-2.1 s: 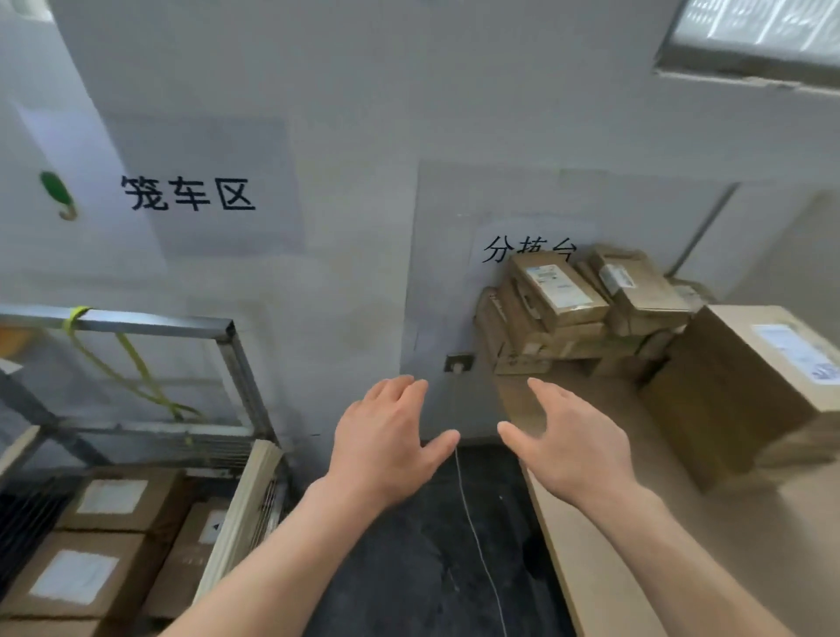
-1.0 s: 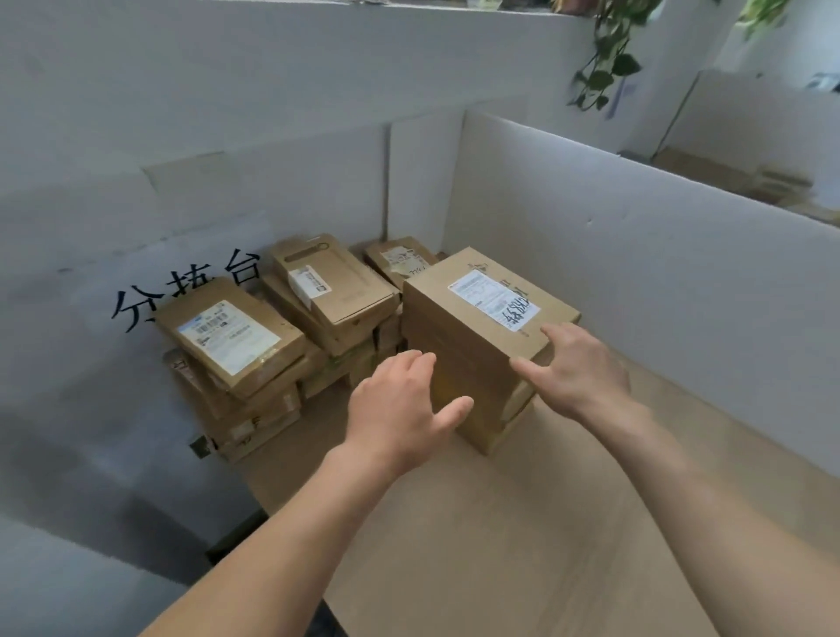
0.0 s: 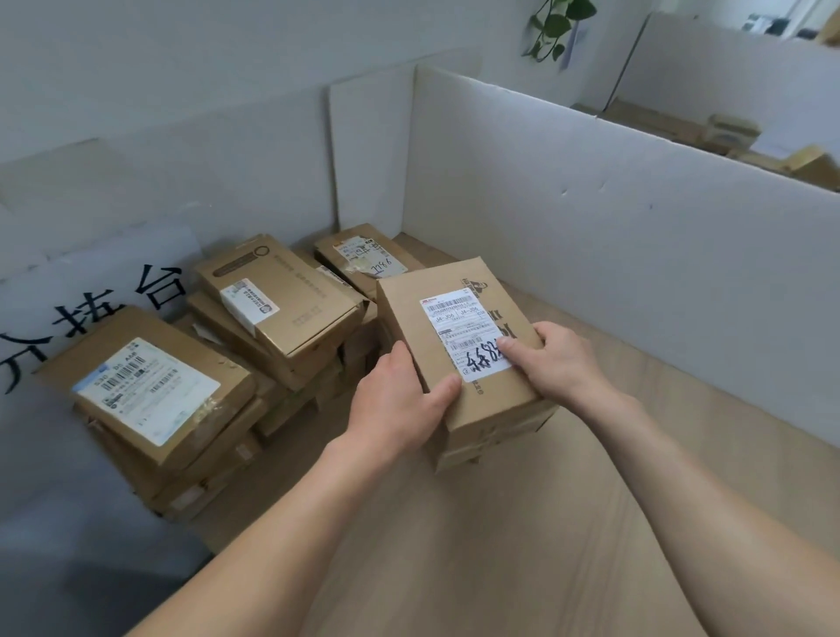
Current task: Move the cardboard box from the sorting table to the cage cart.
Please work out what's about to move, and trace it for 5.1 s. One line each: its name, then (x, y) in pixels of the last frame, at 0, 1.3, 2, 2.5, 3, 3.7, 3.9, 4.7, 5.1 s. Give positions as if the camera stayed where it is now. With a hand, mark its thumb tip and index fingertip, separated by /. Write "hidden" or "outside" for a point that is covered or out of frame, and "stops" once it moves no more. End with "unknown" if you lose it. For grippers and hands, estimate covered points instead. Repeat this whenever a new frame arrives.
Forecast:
cardboard box with printed logo and scribbled label: (462, 344) (407, 582) (381, 577) (364, 616) outside hidden hidden hidden hidden
left hand: (458, 373)/(422, 352) outside outside/(287, 587) outside outside unknown
right hand: (500, 338)/(514, 341) outside/(470, 596) (387, 626)/(399, 587) outside/(401, 613) outside unknown

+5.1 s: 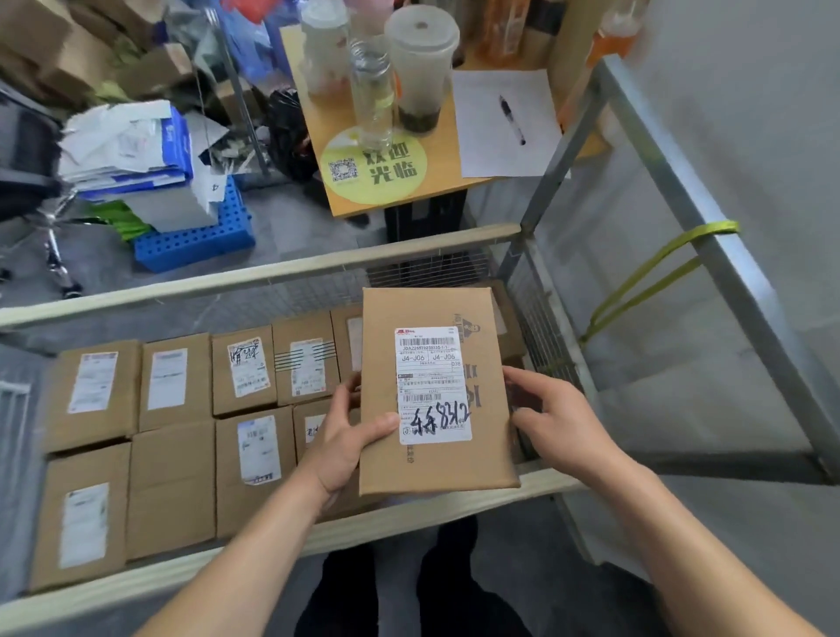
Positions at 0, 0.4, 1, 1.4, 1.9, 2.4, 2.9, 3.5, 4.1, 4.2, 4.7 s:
cardboard box with printed logo and scribbled label: (434, 389) (445, 387) (429, 410) (425, 424) (426, 433) (414, 429) (417, 427) (418, 427) (420, 426) (421, 426) (443, 428)
left hand: (402, 425)/(371, 374) (424, 416)/(395, 378) (414, 434)/(385, 400) (406, 451)/(388, 427) (403, 460)/(389, 433) (390, 459)/(385, 435) (385, 458)/(382, 434) (389, 455)/(382, 432) (396, 456)/(385, 429) (395, 456)/(384, 428) (408, 454)/(407, 428)
right hand: (522, 418)/(489, 371) (503, 386)/(489, 378) (460, 401)/(457, 393) (457, 413)/(462, 401) (457, 414)/(456, 409) (431, 415)/(439, 406) (440, 434)/(445, 406) (443, 432)/(449, 402) (448, 431)/(451, 403) (448, 432)/(452, 404) (468, 431)/(473, 398)

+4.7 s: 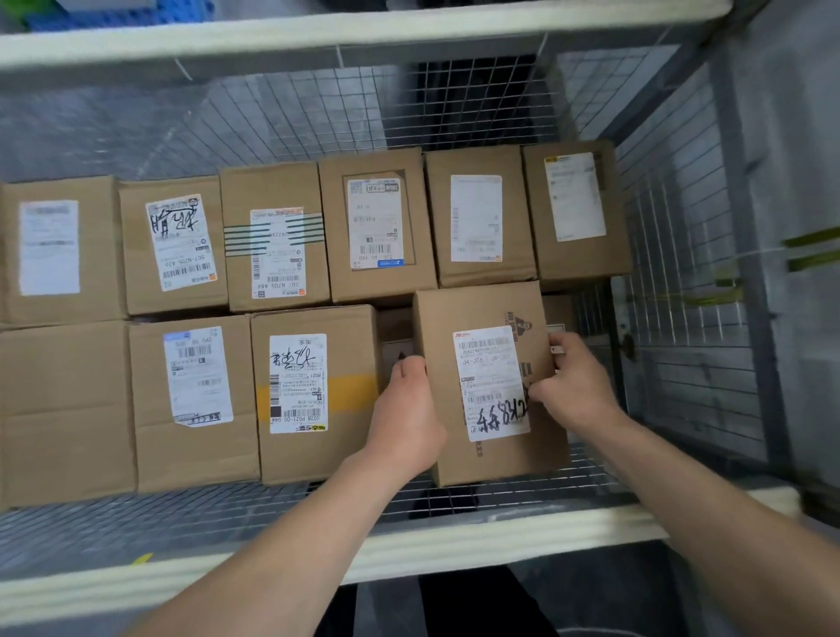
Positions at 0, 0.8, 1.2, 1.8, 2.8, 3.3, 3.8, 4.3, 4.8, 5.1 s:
cardboard box with printed logo and scribbled label: (491, 382) (574, 361) (577, 363) (599, 342) stops
left hand: (429, 414)/(431, 373) (517, 394)/(515, 358) (528, 394)/(519, 358) (608, 383)/(573, 251) unknown
right hand: (530, 391)/(542, 337) (610, 367)/(623, 324) (610, 363)/(621, 320) (647, 363)/(693, 298) unknown

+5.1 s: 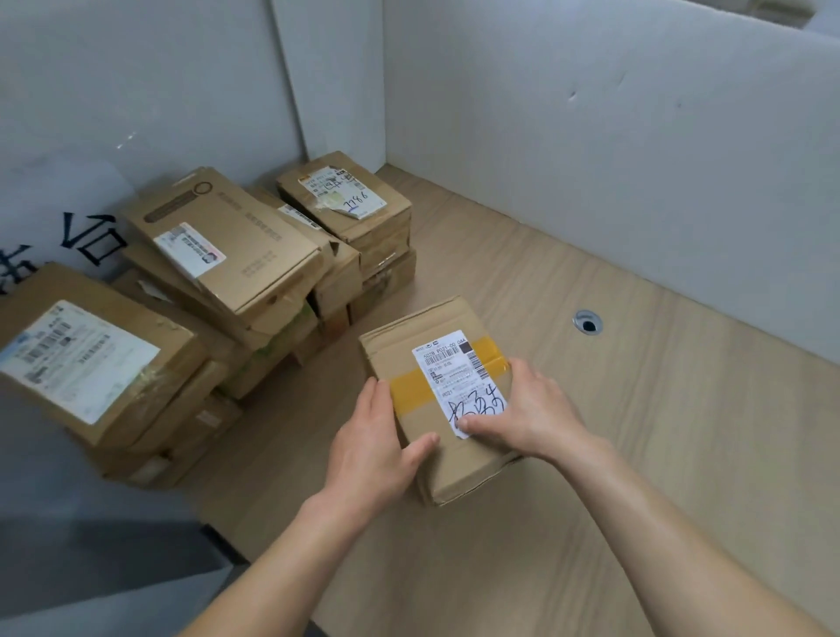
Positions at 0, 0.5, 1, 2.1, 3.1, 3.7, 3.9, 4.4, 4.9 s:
cardboard box with yellow tape: (444, 394) (441, 498) (392, 604) outside hidden outside outside outside outside
left hand: (439, 436)/(401, 385) (451, 592)/(407, 525) outside unknown
right hand: (456, 424)/(500, 375) (485, 579)/(518, 504) outside/(429, 605) outside unknown

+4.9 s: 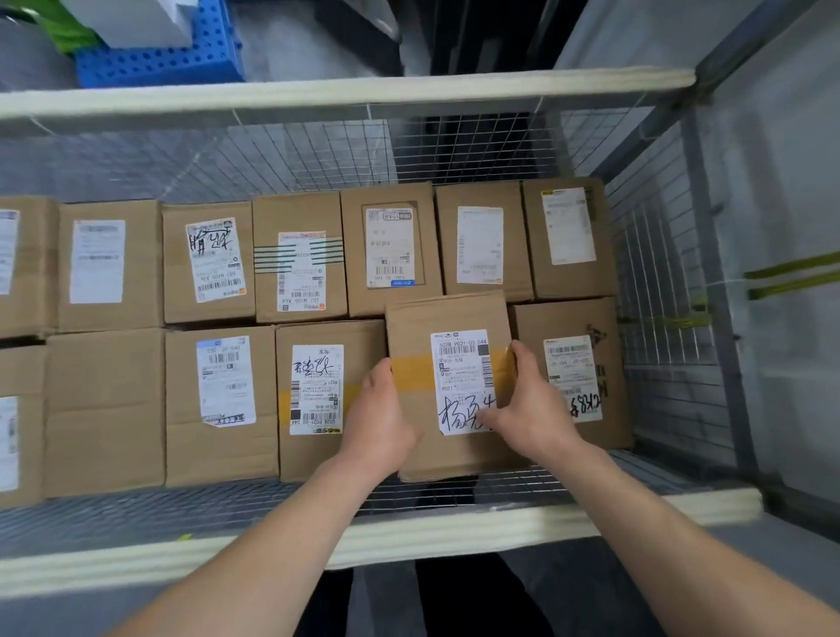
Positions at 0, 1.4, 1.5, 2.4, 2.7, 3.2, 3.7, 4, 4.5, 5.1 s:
cardboard box with yellow tape: (457, 384) (478, 420) (478, 420) (478, 420) (478, 420) (478, 420) hidden hidden hidden hidden
left hand: (415, 428)/(396, 360) (482, 425)/(458, 297) (527, 460)/(501, 293) unknown
right hand: (478, 414)/(518, 339) (526, 399)/(582, 361) (568, 431)/(646, 377) unknown

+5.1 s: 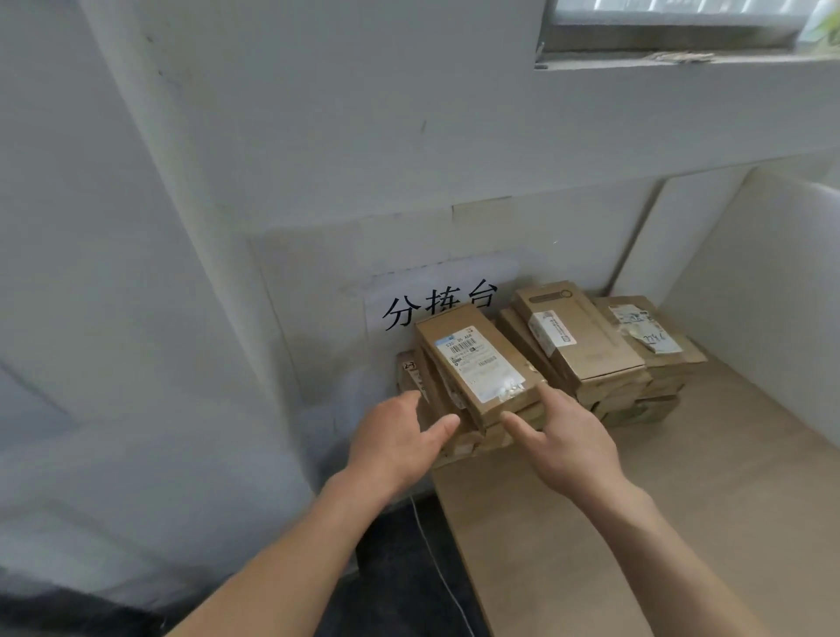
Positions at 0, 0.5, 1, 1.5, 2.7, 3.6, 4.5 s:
flat box with blue-cornered label: (478, 364) (477, 361) (471, 366) (469, 373) (257, 515) (414, 496) (409, 510)
flat box with side label and scribble: (505, 420) (498, 418) (492, 423) (498, 436) (371, 525) (525, 485) (509, 484)
left hand: (458, 413)/(430, 396) (476, 381)/(467, 383) (466, 396)/(457, 383) (453, 411)/(441, 391) (193, 627)/(178, 555) (387, 583)/(363, 504) (394, 619)/(356, 510)
right hand: (501, 408)/(520, 382) (503, 382)/(530, 364) (517, 382)/(511, 378) (523, 399)/(513, 400) (390, 587)/(392, 526) (560, 548)/(566, 489) (549, 543)/(536, 458)

